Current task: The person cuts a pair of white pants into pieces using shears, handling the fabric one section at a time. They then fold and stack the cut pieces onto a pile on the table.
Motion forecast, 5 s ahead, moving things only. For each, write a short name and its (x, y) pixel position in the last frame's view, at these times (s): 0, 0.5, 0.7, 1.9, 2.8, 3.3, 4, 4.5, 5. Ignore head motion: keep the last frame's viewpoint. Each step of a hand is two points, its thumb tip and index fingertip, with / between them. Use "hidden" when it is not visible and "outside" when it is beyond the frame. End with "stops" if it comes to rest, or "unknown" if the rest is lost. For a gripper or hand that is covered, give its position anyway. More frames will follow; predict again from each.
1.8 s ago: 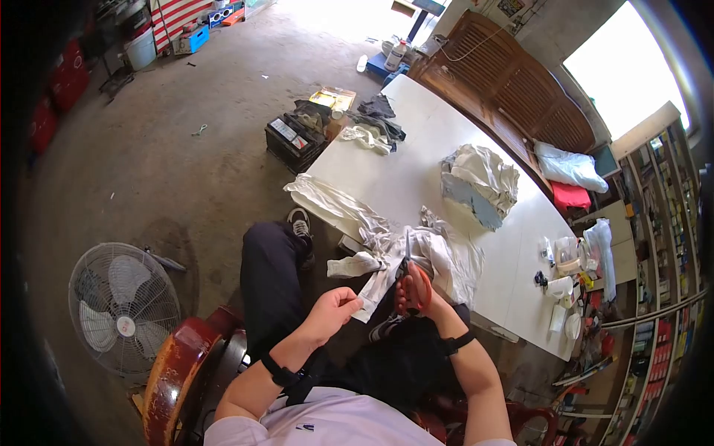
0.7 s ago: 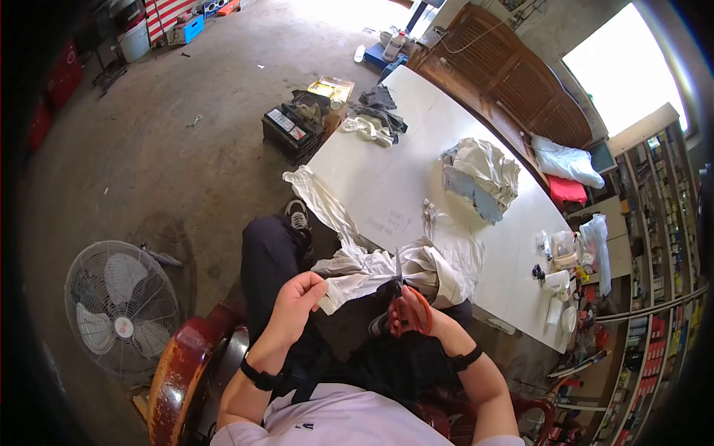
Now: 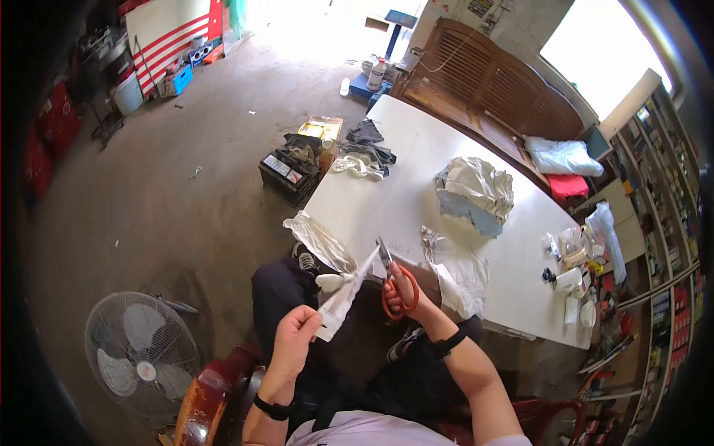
orange-handled shears: (394, 278) (411, 265) (458, 292) (517, 329) (532, 363) (533, 362) (526, 359) (522, 357) (526, 353)
white fabric scraps: (335, 273) (304, 254) (361, 183) (354, 179) stops
white pants panel with waistband: (460, 273) (460, 273) (460, 273) (464, 282) (462, 280) (481, 291) (468, 278) (459, 280) (476, 161)
left hand: (319, 317)/(321, 324) (293, 222)/(296, 228) (375, 155)/(377, 160) (454, 307)/(445, 306) (447, 283)/(441, 285) (489, 278)/(488, 279) (464, 288)/(454, 285) (453, 280)/(440, 280) (497, 185)/(493, 178)
right hand: (393, 263)/(389, 289) (404, 251)/(392, 275) (444, 286)/(433, 306) (493, 322)/(489, 330) (513, 348)/(507, 351) (513, 347)/(509, 350) (511, 345)/(505, 348) stops

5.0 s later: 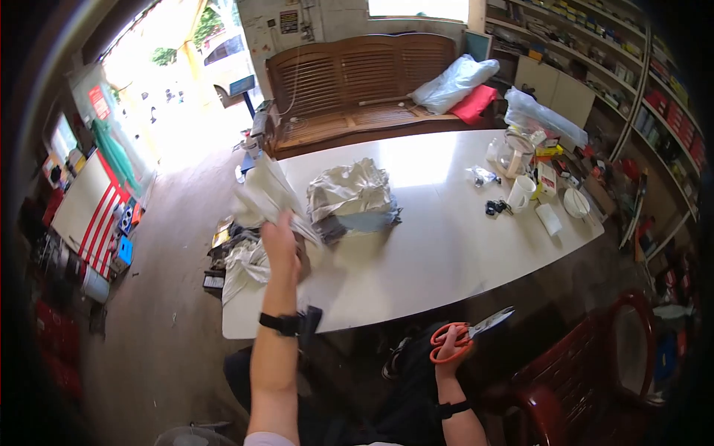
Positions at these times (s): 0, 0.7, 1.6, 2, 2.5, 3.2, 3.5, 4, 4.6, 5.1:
orange-handled shears: (466, 334) (463, 330) (394, 274) (402, 278) stops
white fabric scraps: (245, 263) (245, 263) (249, 268) (255, 278) (279, 305) (268, 330) (272, 330) (301, 343) (307, 390) (335, 399)
white pants panel with waistband: (271, 201) (342, 187) (343, 194) stops
left hand: (286, 211)/(286, 205) (359, 223)/(355, 205) (252, 267)/(222, 247) (252, 268)/(249, 262) (272, 299)/(270, 295) (271, 346)/(259, 339) (272, 358)/(262, 351) (274, 376)/(275, 356) (288, 376)/(289, 370) (336, 419)/(319, 393)
right hand: (453, 326)/(451, 330) (450, 324)/(451, 325) (393, 283)/(406, 279) (399, 290)/(412, 278) (299, 318)/(307, 303) (263, 361)/(255, 357) (257, 366)/(256, 351) (275, 339)/(278, 338) (284, 395)/(283, 381) (330, 365)/(306, 390)

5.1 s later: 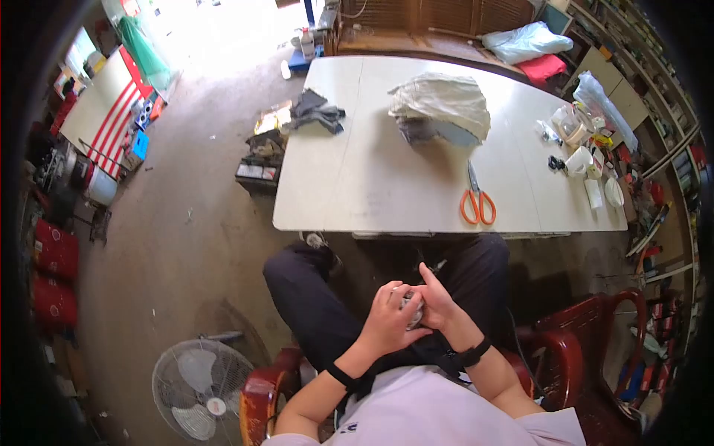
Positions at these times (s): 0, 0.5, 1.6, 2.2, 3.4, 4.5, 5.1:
white fabric scraps: (412, 308) (370, 297) (343, 175) (341, 175) (339, 174) (394, 246) (330, 178)
left hand: (427, 329)/(420, 297) (380, 297)/(375, 285) (351, 175)/(349, 167) (348, 176)/(347, 171) (346, 176)/(344, 168) (391, 226)/(399, 219) (340, 178)/(333, 174)
right hand: (422, 267)/(392, 293) (387, 304)/(373, 311) (397, 282)/(403, 273) (435, 224)/(431, 223) (389, 271)/(391, 275) (403, 230)/(409, 222) (503, 123)/(510, 131)

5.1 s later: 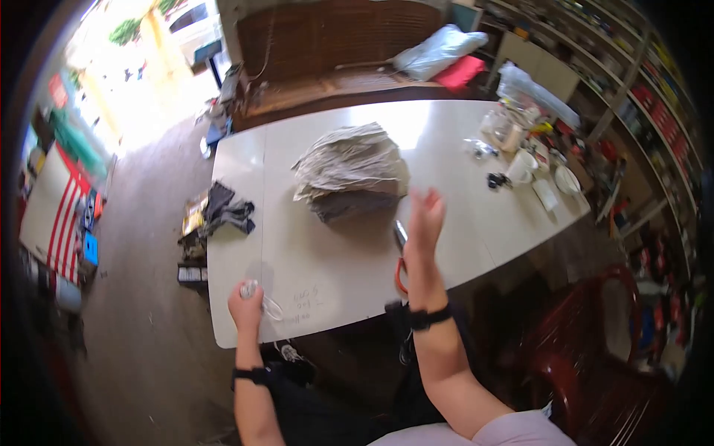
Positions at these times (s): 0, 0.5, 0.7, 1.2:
white fabric scraps: (251, 292) (264, 286) (264, 283) (265, 266)
white pants panel with waistband: (351, 163) (335, 171) (337, 170) (323, 200)
stack of cut cloth pieces: (353, 175) (336, 180) (334, 177) (319, 208)
left hand: (259, 289)/(252, 286) (267, 288)/(264, 279) (267, 286)/(266, 277) (269, 269)/(268, 258)
right hand: (415, 186)/(428, 186) (352, 160)/(347, 153) (349, 161)/(343, 154) (333, 200)/(360, 188)

